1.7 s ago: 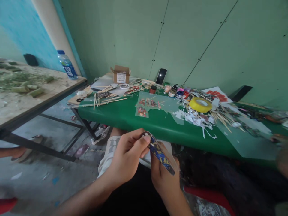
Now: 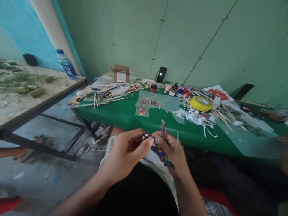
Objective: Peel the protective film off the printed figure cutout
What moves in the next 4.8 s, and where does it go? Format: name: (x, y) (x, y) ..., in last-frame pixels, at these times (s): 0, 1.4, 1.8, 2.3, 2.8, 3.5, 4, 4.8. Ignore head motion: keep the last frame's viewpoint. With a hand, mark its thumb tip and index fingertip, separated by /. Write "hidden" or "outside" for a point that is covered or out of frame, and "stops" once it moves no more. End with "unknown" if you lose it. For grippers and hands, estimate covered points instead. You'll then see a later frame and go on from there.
blue printed figure cutout: (158, 151) (155, 113) (151, 107) stops
pink craft knife: (164, 132) (164, 115) (158, 109) (155, 111) (160, 106) (165, 113) (162, 112) (161, 112)
translucent plastic sheet with printed figures: (157, 105) (157, 98) (156, 98) (154, 104) stops
left hand: (152, 137)/(140, 150) (141, 99)/(143, 100) (141, 98)/(143, 99) (142, 111)/(143, 109) (141, 120)/(141, 113) (144, 119)/(143, 115) (151, 112)/(151, 105) (142, 105)/(139, 101)
right hand: (156, 133)/(151, 137) (160, 113)/(159, 119) (157, 109)/(159, 109) (153, 110)/(152, 113) (159, 106)/(157, 107) (163, 115)/(160, 115) (161, 113)/(158, 114) (159, 113)/(157, 115)

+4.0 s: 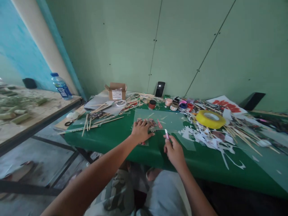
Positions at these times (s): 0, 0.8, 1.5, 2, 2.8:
pink craft knife: (167, 136) (166, 135) (167, 134) (159, 92) hidden
left hand: (154, 133)/(152, 125) (142, 126)/(138, 120) (141, 122)/(136, 115) (139, 123)/(136, 116) (136, 120)/(133, 120)
right hand: (166, 138)/(162, 137) (164, 138)/(161, 138) (164, 132)/(163, 137) (154, 90)/(156, 88) unknown

